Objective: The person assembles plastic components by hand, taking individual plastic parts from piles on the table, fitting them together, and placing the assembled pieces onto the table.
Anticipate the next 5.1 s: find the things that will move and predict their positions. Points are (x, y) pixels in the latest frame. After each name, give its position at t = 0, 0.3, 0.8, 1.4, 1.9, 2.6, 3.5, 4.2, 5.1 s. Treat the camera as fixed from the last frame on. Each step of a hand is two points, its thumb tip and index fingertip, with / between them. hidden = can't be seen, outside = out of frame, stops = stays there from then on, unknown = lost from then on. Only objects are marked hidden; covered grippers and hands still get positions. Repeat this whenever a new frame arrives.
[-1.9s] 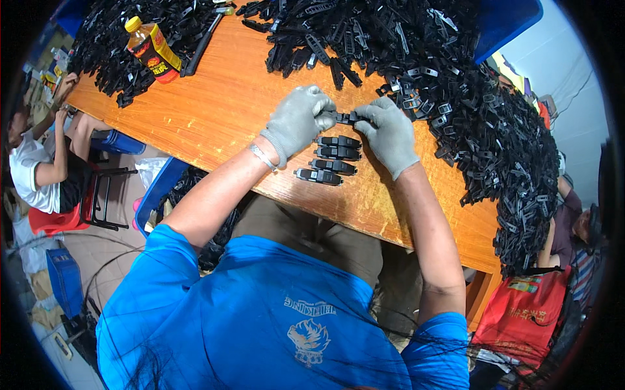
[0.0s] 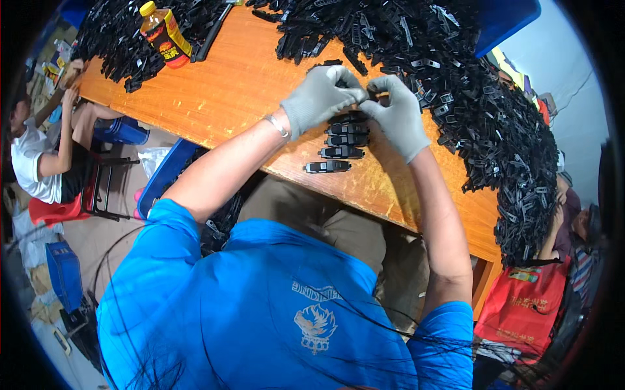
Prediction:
black plastic clip assembly: hidden (345, 89) (345, 86) (344, 103) stops
black plastic clip assembly: (327, 64) (327, 64) (327, 64) (335, 62) (342, 72) (351, 87) (352, 86) (351, 94) (352, 101)
left hand: (361, 95)/(358, 93) (337, 91)/(332, 80) (333, 92)/(330, 85) (330, 72)/(327, 58) (342, 79)/(328, 69) (341, 88)/(341, 77) (341, 89)/(338, 83) (341, 93)/(342, 87) (345, 79)/(344, 72)
right hand: (363, 103)/(370, 86) (359, 98)/(360, 88) (351, 93)/(350, 82) (392, 95)/(401, 95) (399, 91)/(403, 81) (378, 115)/(384, 107) (370, 95)/(370, 86) (360, 98)/(362, 92) (387, 73)/(386, 68)

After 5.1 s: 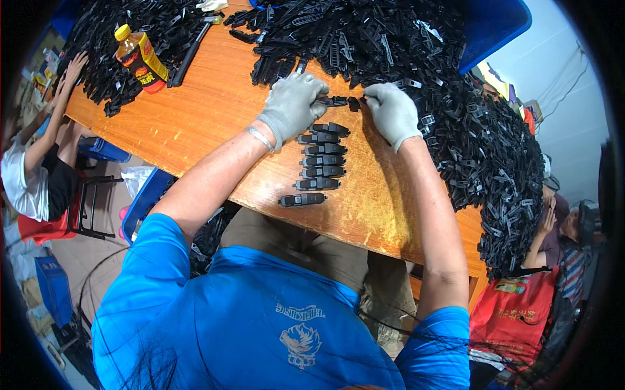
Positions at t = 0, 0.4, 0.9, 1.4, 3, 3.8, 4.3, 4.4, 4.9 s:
black plastic clip assembly: (333, 101) (331, 103) (337, 108) (333, 123) hidden hidden hidden hidden hidden
left hand: (323, 107)/(322, 99) (320, 107)/(316, 100) (326, 111)/(322, 103) (331, 152)/(336, 114) (258, 23)/(240, 9) (290, 43)/(285, 35) outside outside (319, 25)/(300, 7)
right hand: (366, 98)/(365, 93) (355, 112)/(352, 107) (350, 112)/(346, 105) (348, 125)/(343, 109) (404, 171)/(408, 157) (398, 169)/(399, 159) stops

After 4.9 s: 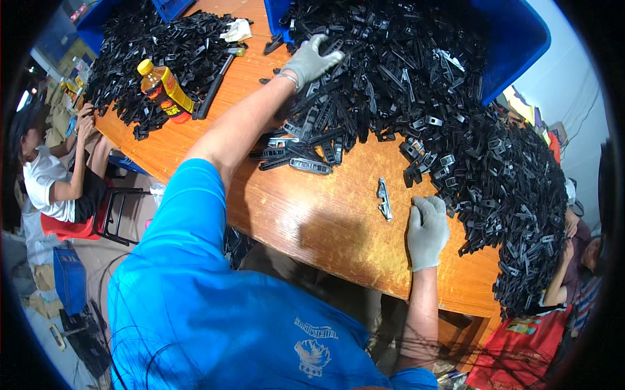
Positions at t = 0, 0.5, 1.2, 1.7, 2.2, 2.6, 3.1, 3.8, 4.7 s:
long black plastic clip: (385, 199) (385, 199) (385, 199) (385, 199) (385, 196) (326, 223) (303, 214) (300, 213) (268, 214)
left hand: (341, 57)/(323, 37) (300, 39)/(288, 32) (317, 59)/(310, 44) (291, 63)/(282, 57) (291, 131)/(295, 112) (314, 228)/(325, 205) (300, 218)/(302, 204) (288, 216)/(287, 204) (259, 221)/(255, 210)
right hand: (415, 208)/(416, 201) (417, 209)/(418, 202) (418, 207)/(418, 200) (419, 207)/(420, 201) (386, 205)/(390, 198) (337, 227)/(340, 218) (402, 170)/(413, 162) (337, 219)/(335, 206) (312, 217)/(314, 205)

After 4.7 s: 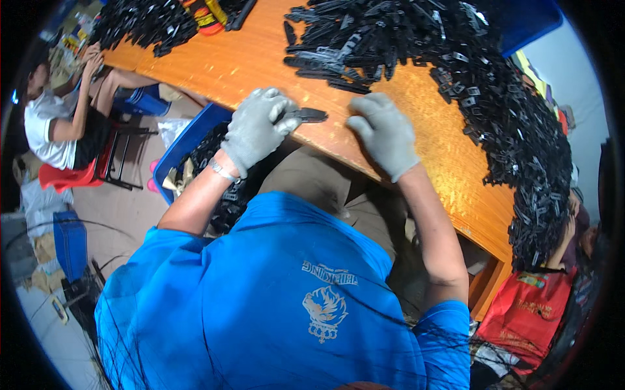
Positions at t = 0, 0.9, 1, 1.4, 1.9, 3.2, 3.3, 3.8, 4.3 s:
long black plastic clip: (306, 115) (254, 120) hidden hidden hidden hidden hidden hidden hidden
long black plastic clip: hidden (345, 86) (345, 86) (350, 87) hidden (347, 117) (347, 117) (347, 119) (344, 110)
small black plastic buckle: hidden hidden hidden hidden (386, 119) (362, 141) (360, 140) (365, 123) (351, 110)
left hand: (295, 123)/(290, 113) (239, 124)/(245, 109) (237, 116)/(244, 98) (339, 95)/(340, 81) (349, 120)/(339, 101) (356, 149)/(357, 134) (350, 146)/(352, 128) (334, 123)/(334, 112) (334, 117)/(333, 108)
right hand: (352, 120)/(353, 108) (367, 110)/(367, 100) (421, 98)/(423, 90) (431, 94)/(433, 85) (387, 128)/(384, 117) (366, 150)/(365, 135) (365, 149)/(365, 136) (370, 132)/(370, 121) (356, 119)/(355, 110)

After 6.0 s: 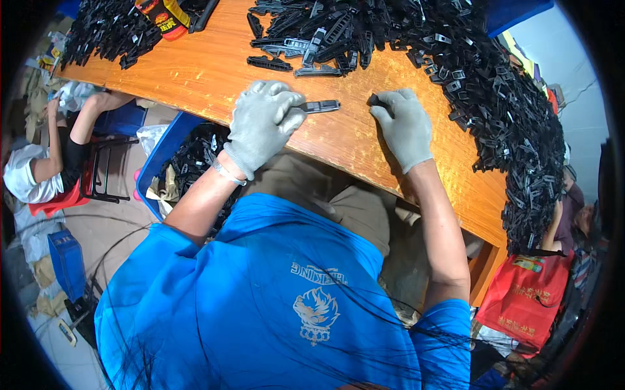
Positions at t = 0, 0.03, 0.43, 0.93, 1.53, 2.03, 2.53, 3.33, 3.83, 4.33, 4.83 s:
long black plastic clip: (316, 106) (318, 108) (319, 108) (286, 116) hidden hidden hidden hidden hidden hidden hidden
long black plastic clip: (318, 72) (318, 72) (318, 72) (318, 72) (332, 71) (324, 79) (315, 89) (316, 109) (304, 112) hidden hidden
long black plastic clip: (270, 63) (270, 63) (270, 63) (270, 63) (270, 63) (270, 63) (270, 63) (270, 63) (270, 63) (272, 63) (279, 75)
small black plastic buckle: (374, 100) (372, 100) (337, 105) (301, 116) hidden hidden hidden hidden hidden hidden hidden
small black plastic buckle: hidden hidden hidden hidden hidden (408, 116) (405, 125) (335, 106) (310, 112) hidden hidden
small black plastic buckle: hidden hidden hidden hidden hidden (380, 122) (380, 122) hidden hidden (373, 113) (356, 119)
left hand: (301, 116)/(299, 102) (302, 116)/(300, 103) (306, 114)/(305, 104) (272, 122)/(272, 112) (323, 81)/(325, 60) (331, 106)/(333, 98) (301, 97)/(314, 71) (305, 117)/(304, 105) (294, 118)/(294, 105) (258, 75)/(258, 56) (270, 82)/(266, 78)
right hand: (373, 111)/(380, 100) (371, 110)/(378, 100) (342, 114)/(342, 102) (318, 126)/(317, 118) (454, 107)/(449, 92) (419, 119)/(418, 106) (404, 134)/(407, 121) (338, 116)/(339, 105) (314, 116)/(314, 111) (380, 118)/(377, 107) (372, 126)/(362, 117)

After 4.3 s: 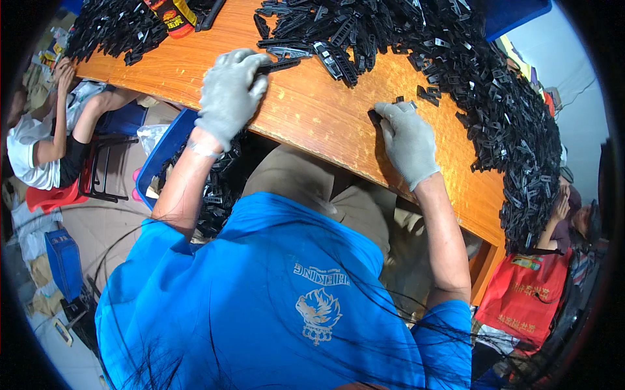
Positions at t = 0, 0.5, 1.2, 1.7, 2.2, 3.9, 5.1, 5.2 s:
long black plastic clip: (277, 65) (284, 78) (298, 96) (308, 110) (289, 103) hidden hidden hidden
long black plastic clip: hidden hidden hidden hidden hidden (340, 100) (263, 140) (245, 156)
small black plastic buckle: (374, 116) (358, 122) (364, 123) (327, 115) (298, 103) hidden hidden hidden
left hand: (263, 77)/(263, 59) (274, 85)/(270, 81) (303, 112)/(320, 97) (293, 116)/(292, 102) (287, 111)/(285, 101) (336, 126)/(338, 118) (247, 109)/(254, 95) (252, 77)/(257, 59)
right hand: (381, 120)/(378, 110) (374, 128)/(364, 120) (365, 134)/(367, 120) (331, 125)/(331, 115) (300, 113)/(302, 106) (344, 131)/(341, 127) (392, 114)/(391, 106) (412, 113)/(405, 102)

